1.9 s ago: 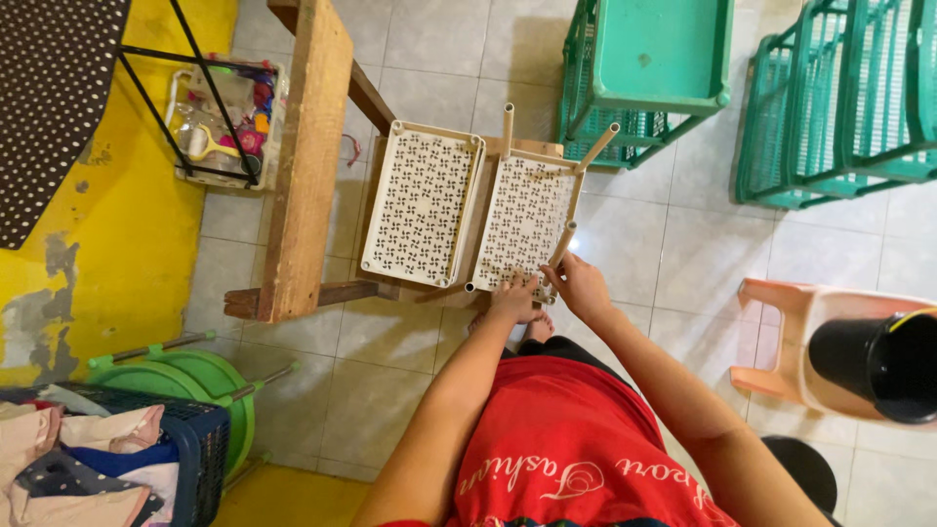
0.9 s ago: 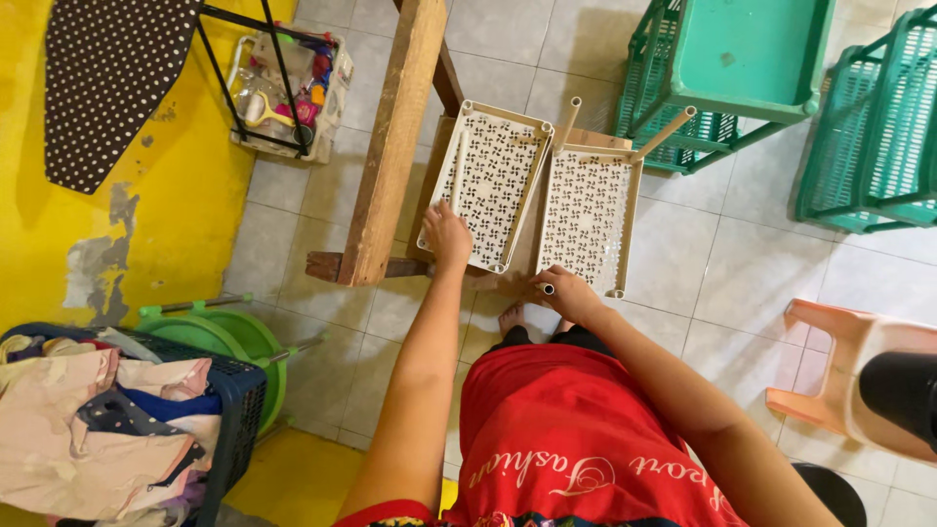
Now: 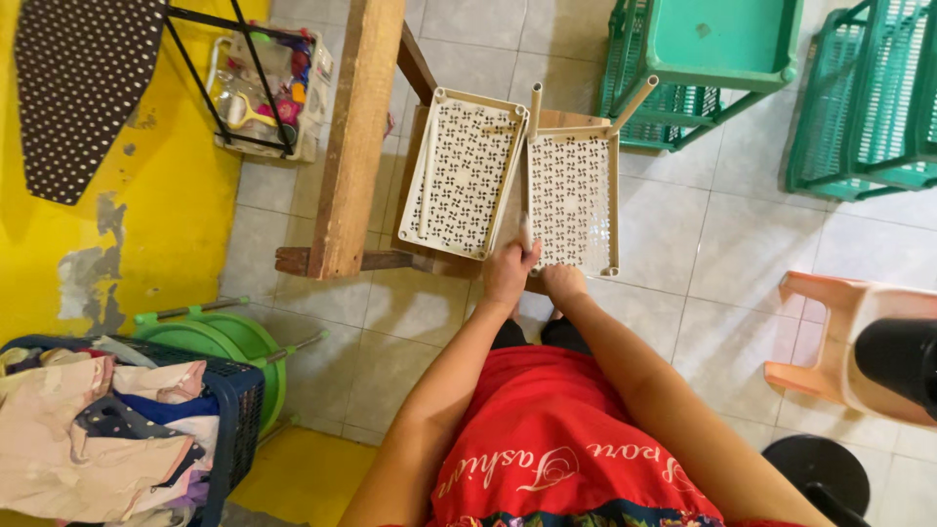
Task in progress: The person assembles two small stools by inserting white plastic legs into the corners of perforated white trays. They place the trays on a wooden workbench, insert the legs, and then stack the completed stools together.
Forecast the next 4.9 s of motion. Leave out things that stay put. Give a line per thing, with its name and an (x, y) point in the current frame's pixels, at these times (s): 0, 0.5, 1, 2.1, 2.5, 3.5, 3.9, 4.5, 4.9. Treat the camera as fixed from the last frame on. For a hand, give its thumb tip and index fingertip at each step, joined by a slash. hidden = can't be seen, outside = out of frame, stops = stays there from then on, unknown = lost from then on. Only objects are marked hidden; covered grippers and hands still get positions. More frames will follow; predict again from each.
white perforated tray: (571, 202) (571, 207) (575, 211) (606, 188) (598, 184) (566, 174) (572, 178) stops
white plastic leg: (526, 234) (455, 163) hidden (501, 175) stops
white plastic leg: (534, 113) (534, 113) (522, 138) (549, 251) (592, 265) (619, 256) stops
white plastic leg: (632, 105) (632, 105) (632, 105) (632, 105) (632, 105) (525, 238) (528, 244) (528, 249) (502, 178)
left hand: (540, 243)/(526, 248) (460, 197)/(450, 182) (518, 161)/(503, 121) (562, 253)/(554, 242) (576, 274)/(572, 260) (525, 245)/(524, 236) (534, 251)/(523, 245) (532, 256)/(526, 248) (523, 214)/(515, 214)
right hand: (547, 278)/(547, 280) (553, 283)/(545, 279) (551, 298)/(557, 280) (571, 252)/(591, 226) (580, 246)/(614, 228) (547, 267)/(540, 244) (547, 264)/(544, 258) stops

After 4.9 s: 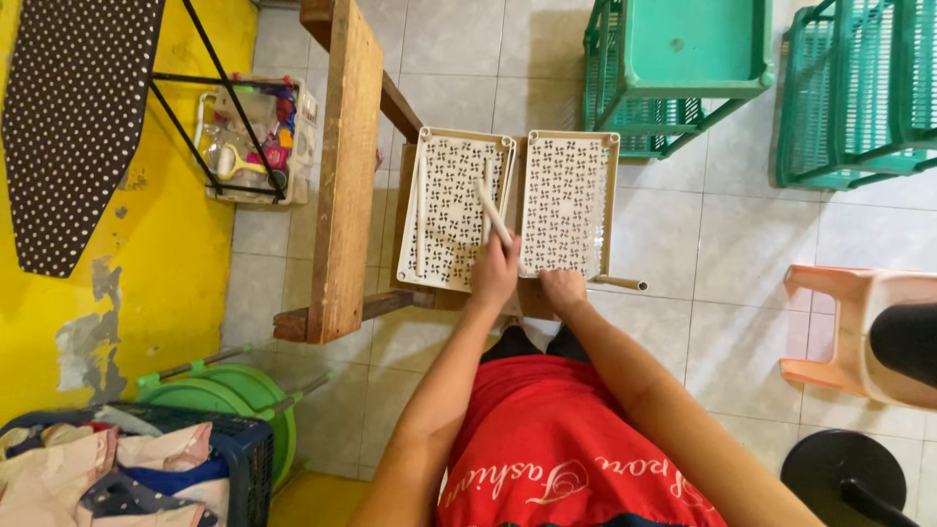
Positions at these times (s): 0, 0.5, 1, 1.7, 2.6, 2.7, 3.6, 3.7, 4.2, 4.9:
white perforated tray: (567, 205) (565, 208) (557, 205) (550, 218) (549, 217) (548, 216) (564, 216) (564, 216) (549, 210) (538, 229)
white plastic leg: (621, 283) (621, 283) (604, 285) (588, 298) (581, 293) (601, 257) (467, 203) (474, 206) (466, 217) hidden
white plastic leg: (495, 217) (471, 203) (430, 213) (430, 213) (430, 213) (430, 213) (430, 213) (430, 213) (430, 213) hidden
left hand: (519, 241)/(511, 241) (511, 235)/(500, 222) (558, 299)/(563, 272) (547, 292)/(558, 280) (547, 289)/(559, 278) (548, 290)/(560, 278) (464, 253)/(455, 238) (467, 250)/(456, 233) (554, 296)/(548, 278) (639, 284)/(638, 271)
right hand: (550, 282)/(548, 280) (571, 304)/(581, 303) (591, 288)/(588, 284) (583, 306)/(577, 297) (574, 293)/(589, 290) (571, 272)/(583, 271) (479, 263)/(480, 261) (497, 266)/(496, 265) (578, 270)/(593, 255) (639, 278)/(642, 284)

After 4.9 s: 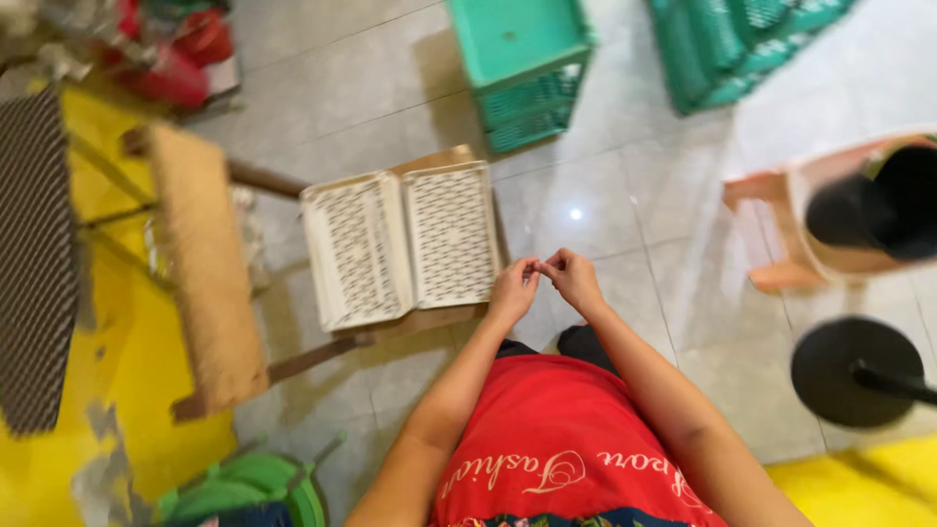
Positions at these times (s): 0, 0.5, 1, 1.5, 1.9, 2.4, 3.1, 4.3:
dark gray and yellow cloth: hidden hidden hidden (834, 334) (778, 333) (812, 339) (773, 348) (802, 349)
left hand: (538, 273)/(536, 261) (784, 283)/(781, 278) (896, 309)/(892, 307) (826, 320)/(818, 315) (784, 316)/(767, 321) (829, 342)/(814, 338) (779, 347)/(764, 352) (780, 365)/(769, 358)
right hand: (540, 266)/(548, 270) (788, 287)/(775, 286) (914, 347)/(904, 346) (846, 349)/(846, 354) (782, 335)/(784, 334) (808, 348)/(819, 342) (787, 351)/(787, 347) (842, 341)/(831, 334)

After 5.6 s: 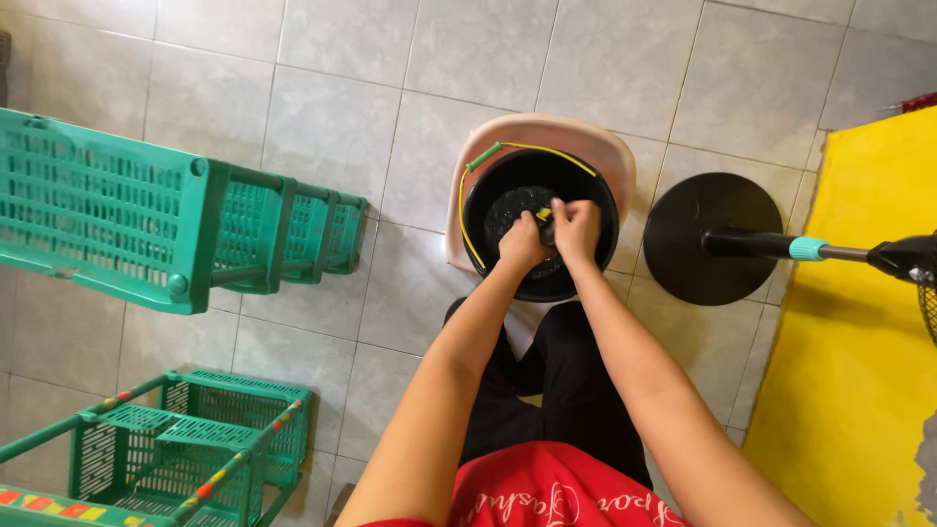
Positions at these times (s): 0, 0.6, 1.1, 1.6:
dark gray and yellow cloth: (546, 222) (502, 183) (436, 197) (265, 329)
left hand: (551, 255)/(528, 223) (486, 186)/(481, 171) (273, 164)/(322, 151) (216, 361)/(214, 318)
right hand: (562, 206)/(568, 210) (521, 207)/(524, 165) (520, 157)/(526, 94) (286, 287)/(284, 258)

